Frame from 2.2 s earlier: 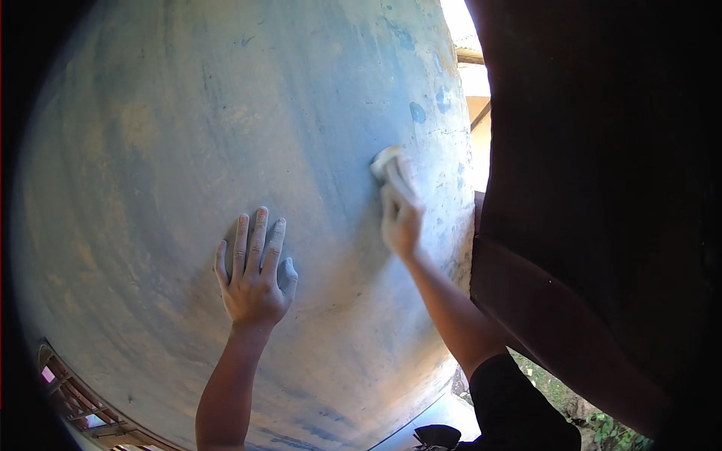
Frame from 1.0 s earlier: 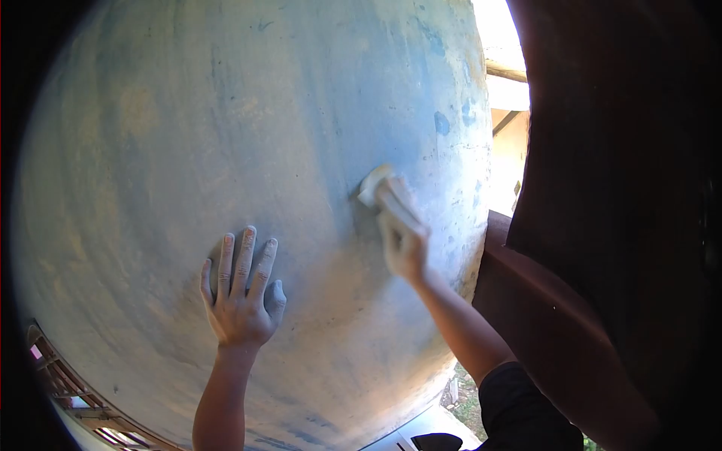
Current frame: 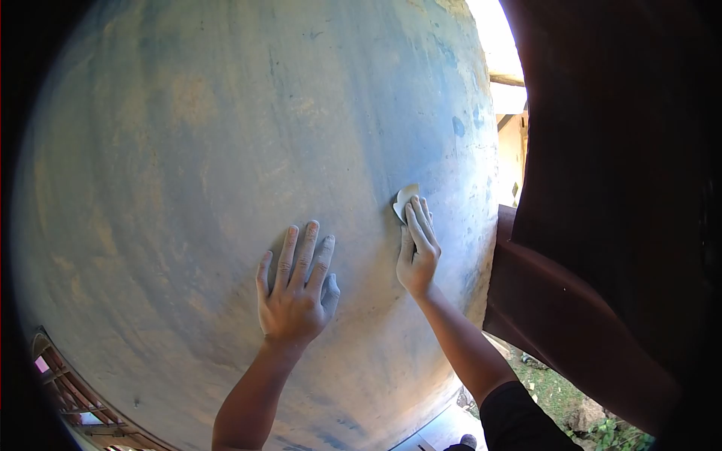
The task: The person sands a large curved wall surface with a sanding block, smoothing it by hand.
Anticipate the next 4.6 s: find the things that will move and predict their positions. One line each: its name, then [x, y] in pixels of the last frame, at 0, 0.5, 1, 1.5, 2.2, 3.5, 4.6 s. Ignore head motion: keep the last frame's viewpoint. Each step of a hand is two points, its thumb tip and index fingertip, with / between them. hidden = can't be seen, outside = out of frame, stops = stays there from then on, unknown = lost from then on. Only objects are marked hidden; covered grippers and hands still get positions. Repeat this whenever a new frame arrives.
folded sandpaper piece: [406, 202] [426, 174] [398, 206] [435, 172] [445, 190] [443, 173] [423, 198]
right hand: [407, 224]/[408, 205] [422, 196]/[426, 177] [397, 233]/[396, 213] [431, 194]/[435, 175] [444, 210]/[449, 192] [434, 186]/[435, 167] [419, 218]/[421, 201]

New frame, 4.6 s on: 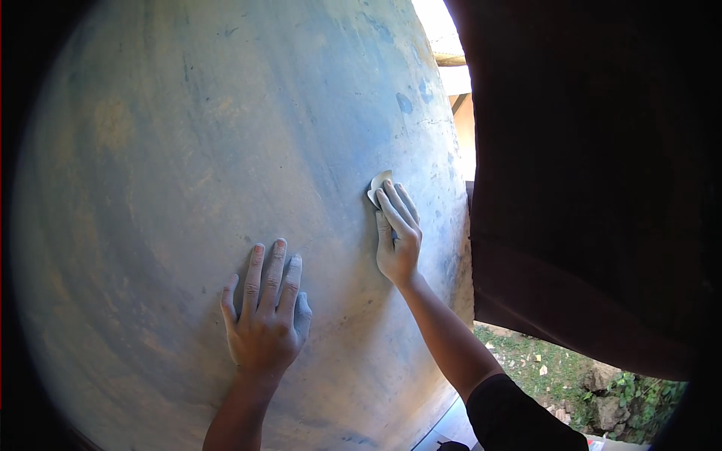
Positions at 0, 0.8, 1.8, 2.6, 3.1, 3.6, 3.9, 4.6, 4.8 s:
folded sandpaper piece: [380, 187] [382, 182] [396, 163] [391, 196] [399, 175] [371, 192] [417, 155] [395, 184] [386, 192]
right hand: [380, 210]/[378, 191] [378, 197]/[378, 172] [391, 177]/[393, 157] [390, 212]/[386, 195] [395, 192]/[389, 184] [369, 215]/[366, 192] [411, 165]/[410, 147] [388, 205]/[387, 182] [388, 210]/[382, 188]

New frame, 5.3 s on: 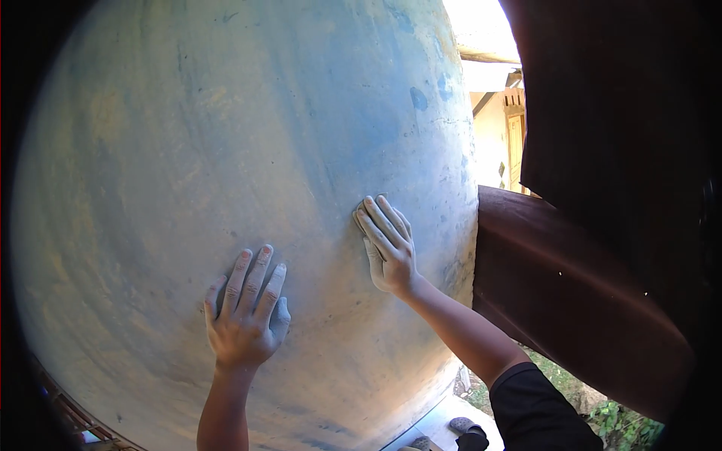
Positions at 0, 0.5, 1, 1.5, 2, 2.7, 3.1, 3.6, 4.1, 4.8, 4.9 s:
folded sandpaper piece: [367, 214] [366, 214] [361, 213] [386, 197] [360, 198] [421, 166] [325, 213] [337, 247] [340, 238] [400, 198] [426, 169]
left hand: [271, 302]/[279, 270] [272, 301]/[278, 269] [274, 300]/[281, 267] [273, 300]/[279, 267] [275, 300]/[280, 268] [274, 301]/[281, 269] [275, 303]/[280, 272] [264, 300]/[271, 261] [270, 270]/[279, 227] stops
right hand: [364, 236]/[359, 212] [362, 236]/[359, 210] [356, 242]/[346, 218] [389, 219]/[390, 192] [369, 221]/[356, 200] [420, 189]/[421, 167] [328, 245]/[302, 233] [344, 265]/[316, 253] [336, 268]/[315, 246] [396, 214]/[390, 187] [405, 179]/[407, 149]

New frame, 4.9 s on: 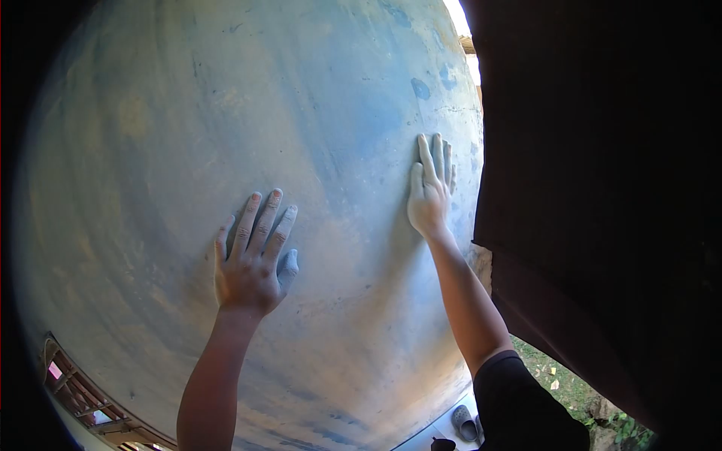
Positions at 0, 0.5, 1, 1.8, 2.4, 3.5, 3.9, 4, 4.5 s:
folded sandpaper piece: [431, 156] [428, 133] [400, 121] [371, 147] [354, 171] [333, 197] [348, 222] [358, 222] [399, 213]
left hand: [282, 250]/[288, 210] [282, 250]/[290, 212] [243, 225]/[249, 181] [258, 225]/[263, 184] [259, 225]/[263, 188] [258, 229]/[266, 188] [338, 243]/[332, 209] [346, 240]/[338, 209] [309, 250]/[293, 210]
right hand: [411, 165]/[412, 137] [406, 149]/[404, 118] [382, 152]/[368, 127] [374, 164]/[364, 132] [352, 191]/[342, 159] [350, 215]/[336, 192] [355, 219]/[339, 215] [358, 223]/[342, 213] [406, 223]/[398, 204]

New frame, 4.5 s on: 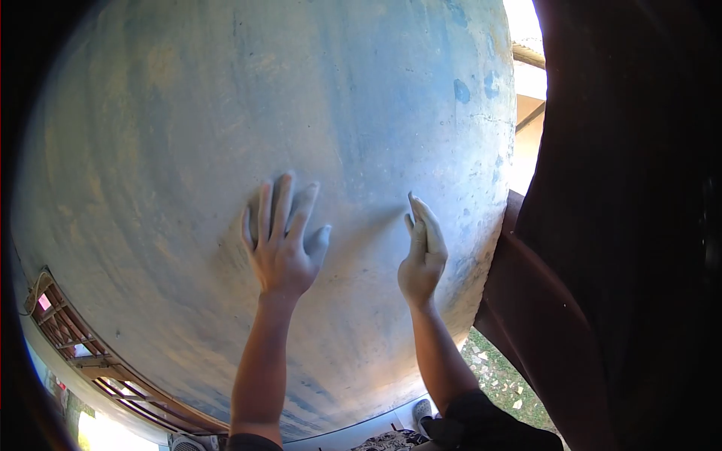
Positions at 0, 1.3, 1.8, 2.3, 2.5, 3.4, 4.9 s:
folded sandpaper piece: [412, 210] [373, 160] [357, 192] [385, 153] [453, 102] [403, 126] [500, 75]
left hand: [318, 226]/[310, 186] [314, 244]/[307, 206] [315, 245]/[310, 209] [290, 168]/[302, 122] [297, 159]/[312, 114] unknown
right hand: [417, 220]/[413, 200] [374, 182]/[346, 172] [356, 221]/[339, 200] [380, 178]/[362, 158] [438, 131]/[433, 104] [394, 161]/[384, 132] [488, 91]/[484, 68]

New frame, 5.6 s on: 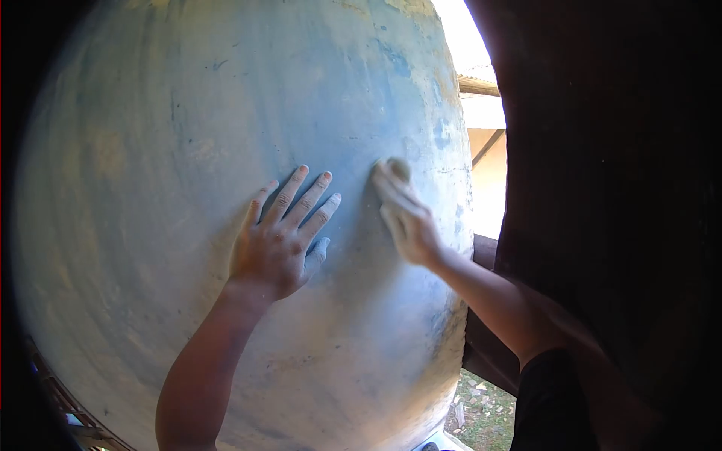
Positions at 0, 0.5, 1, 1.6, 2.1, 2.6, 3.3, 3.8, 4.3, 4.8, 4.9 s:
folded sandpaper piece: [394, 173] [433, 148] [459, 132] [443, 113] [434, 109] [421, 100] [429, 72] [438, 92] [383, 166] [338, 257] [351, 251]
left hand: [317, 239]/[333, 199] [312, 238]/[328, 201] [310, 235]/[331, 197] [313, 234]/[331, 197] [316, 234]/[333, 196] [282, 196]/[305, 151] [279, 202]/[294, 155] [283, 209]/[295, 164] [281, 242]/[292, 199] stops
right hand: [382, 204]/[374, 175] [419, 164]/[420, 143] [446, 144]/[448, 122] [434, 139]/[429, 109] [426, 138]/[420, 107] [413, 126]/[407, 94] [416, 84]/[413, 61] [436, 106]/[433, 84] [404, 180]/[394, 160] [337, 294]/[324, 272] [362, 273]/[357, 249]

